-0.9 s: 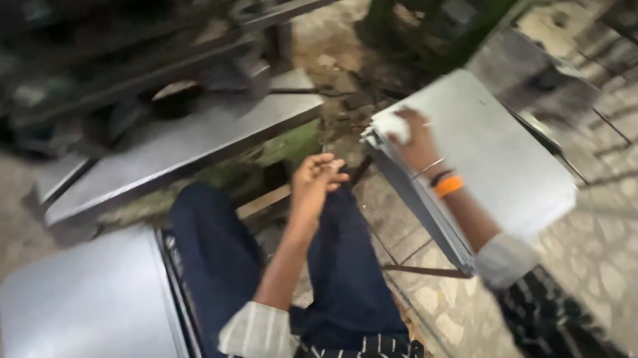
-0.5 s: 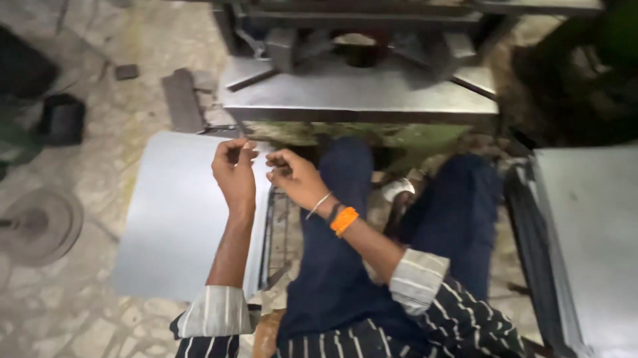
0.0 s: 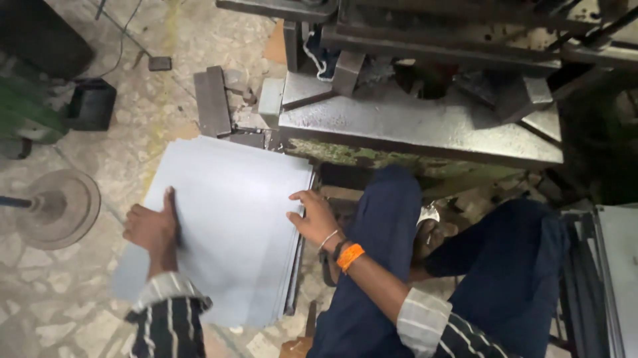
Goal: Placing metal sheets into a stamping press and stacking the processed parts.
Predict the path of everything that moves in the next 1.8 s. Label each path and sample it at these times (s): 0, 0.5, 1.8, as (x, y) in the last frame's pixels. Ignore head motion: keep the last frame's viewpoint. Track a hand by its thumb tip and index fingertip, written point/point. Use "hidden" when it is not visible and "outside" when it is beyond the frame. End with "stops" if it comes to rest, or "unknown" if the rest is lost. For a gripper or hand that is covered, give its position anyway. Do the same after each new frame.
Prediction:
grey metal sheet: (221, 231) (218, 220) (457, 113)
left hand: (173, 189)/(141, 210) (125, 185)/(126, 206) (369, 84)/(357, 79)
right hand: (290, 217)/(291, 200) (328, 217)/(309, 212) (525, 83)/(523, 78)

